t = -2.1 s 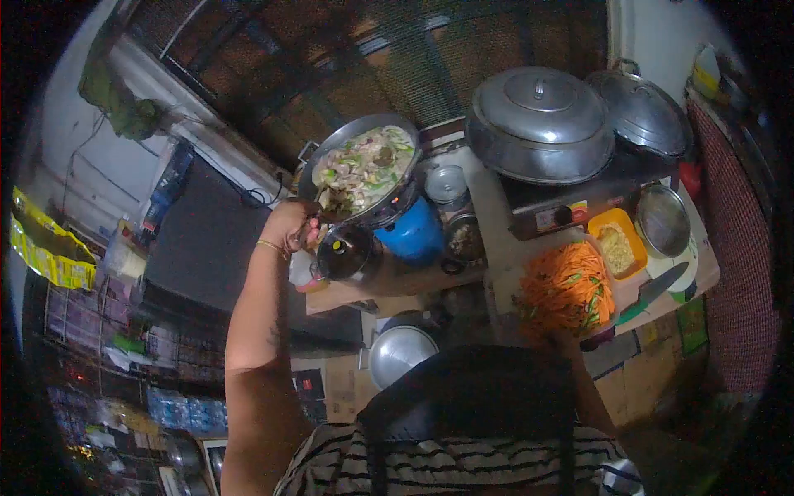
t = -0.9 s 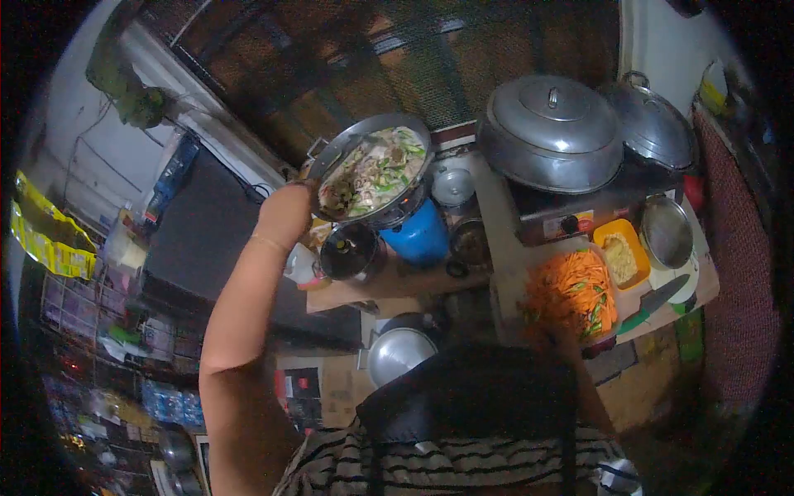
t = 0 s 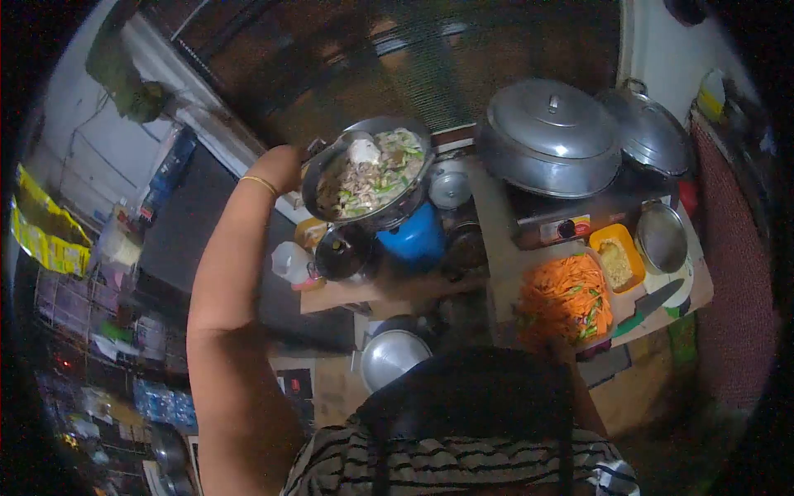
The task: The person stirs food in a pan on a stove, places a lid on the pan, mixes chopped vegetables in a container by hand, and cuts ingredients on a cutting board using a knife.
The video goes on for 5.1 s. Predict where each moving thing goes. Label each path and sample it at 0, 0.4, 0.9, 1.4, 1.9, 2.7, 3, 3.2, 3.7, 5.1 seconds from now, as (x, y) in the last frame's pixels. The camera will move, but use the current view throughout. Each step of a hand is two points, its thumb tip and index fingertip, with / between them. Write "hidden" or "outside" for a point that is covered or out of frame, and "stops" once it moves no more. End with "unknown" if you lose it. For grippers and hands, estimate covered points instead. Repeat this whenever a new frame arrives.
metal ladle: (328, 148) (308, 189) (302, 214) (311, 211) (314, 198) (324, 203) (318, 219) (314, 197) (322, 218) (318, 193)
left hand: (297, 173)/(303, 165) (269, 244)/(280, 219) (284, 274)/(285, 245) (299, 257)/(305, 232) (298, 240)/(305, 216) (312, 256)/(316, 237) (300, 272)/(305, 249) (309, 238)/(310, 226) (317, 269)/(317, 252) (321, 215)/(319, 216)

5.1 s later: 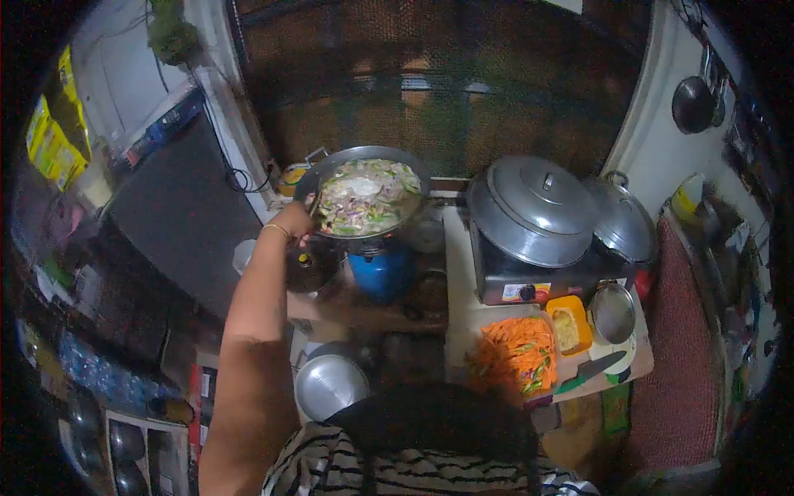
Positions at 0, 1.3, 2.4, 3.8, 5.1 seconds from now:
metal ladle: (314, 202) (326, 207) (364, 198) (310, 238) (312, 250)
left hand: (311, 225)/(308, 225) (293, 247)/(299, 232) (327, 213)/(335, 205) (273, 267)/(285, 250) (287, 282)/(301, 267)

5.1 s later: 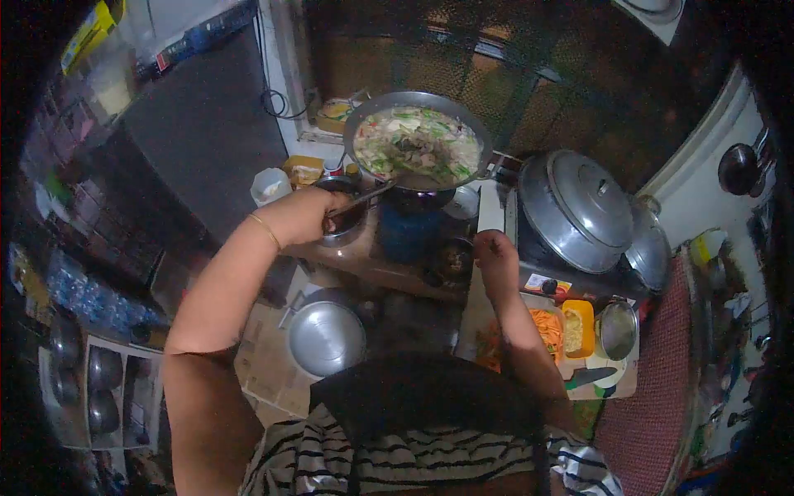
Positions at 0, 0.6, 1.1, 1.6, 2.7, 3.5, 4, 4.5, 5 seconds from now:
metal ladle: (367, 196) (362, 193) (367, 191) (349, 196) (399, 163) (387, 162) (386, 142) (402, 172) (395, 158)
left hand: (331, 226)/(348, 212) (323, 225)/(343, 205) (321, 225)/(347, 206) (310, 224)/(330, 208) (369, 196)/(376, 177) (363, 207)/(363, 185) (364, 174)/(368, 152) (368, 205)/(380, 184) (366, 194)/(371, 181)
right hand: (478, 241)/(476, 240) (488, 167)/(492, 179) (512, 160)/(505, 167) (468, 186)/(465, 198) (491, 361)/(490, 364) (480, 356)/(478, 357) (487, 363)/(483, 367) (492, 367)/(490, 366) (483, 364)/(481, 364)

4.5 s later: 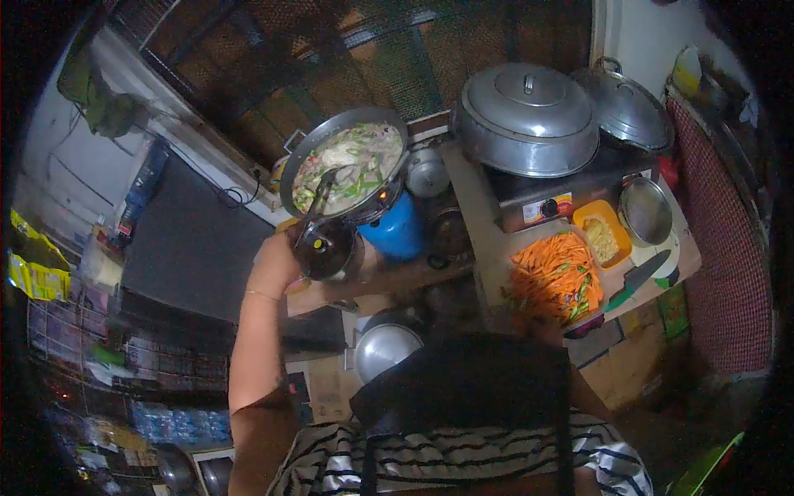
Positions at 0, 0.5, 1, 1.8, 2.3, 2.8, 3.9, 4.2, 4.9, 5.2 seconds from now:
metal ladle: (315, 205) (312, 194) (297, 197) (304, 208) (320, 202) (283, 189) (294, 214) (308, 216) (312, 190) (313, 183)
left hand: (304, 248)/(306, 225) (307, 237)/(307, 224) (299, 231)/(295, 211) (300, 253)/(296, 231) (313, 248)/(314, 224) (288, 222)/(280, 213) (291, 261)/(289, 237) (298, 280)/(298, 253) (296, 237)/(299, 216) (291, 224)/(296, 211)

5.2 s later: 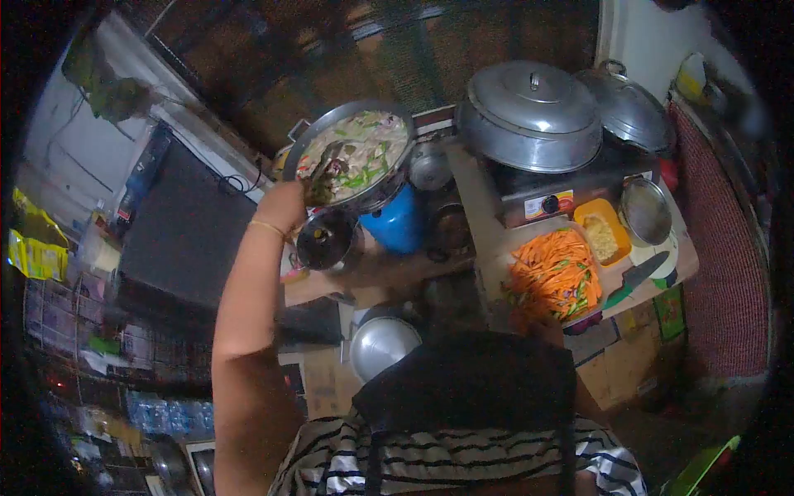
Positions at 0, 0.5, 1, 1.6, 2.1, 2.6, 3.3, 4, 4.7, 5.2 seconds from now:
metal ladle: (318, 170) (298, 168) (300, 182) (315, 194) (322, 162) (342, 165) (312, 175) (306, 185) (310, 201) (318, 170)
left hand: (294, 210)/(299, 197) (299, 198)/(298, 183) (301, 218)/(297, 199) (296, 252)/(301, 220) (304, 211)/(305, 198) (326, 203)/(329, 190) (298, 213)/(300, 201) (306, 190)/(311, 194) (284, 259)/(286, 233) (296, 202)/(302, 185)
right hand: (529, 321)/(531, 319) (531, 314)/(532, 312) (528, 315)/(522, 316) (524, 312)/(525, 310) (528, 314)/(529, 319) (531, 313)/(531, 317) (527, 305)/(527, 309) (538, 313)/(540, 309) (518, 310)/(518, 310) (526, 307)/(527, 308)

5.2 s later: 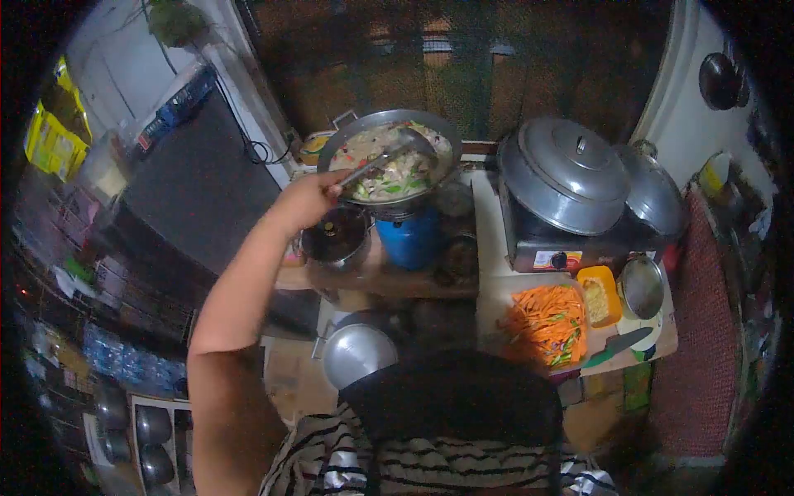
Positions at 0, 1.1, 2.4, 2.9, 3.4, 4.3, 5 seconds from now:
metal ladle: (368, 166) (388, 150) (357, 181) (367, 178) (357, 139) (359, 176) (317, 165)
left hand: (338, 190)/(348, 175) (362, 172)/(372, 162) (329, 205)/(328, 193) (335, 201)/(341, 188) (347, 159)/(346, 145) (339, 203)/(341, 187) (314, 196)/(309, 180)
right hand: (515, 350)/(515, 350) (526, 359)/(526, 357) (516, 343)/(517, 338) (516, 343)/(517, 336) (525, 366)/(529, 352) (529, 353)/(529, 350) (520, 370)/(519, 368)

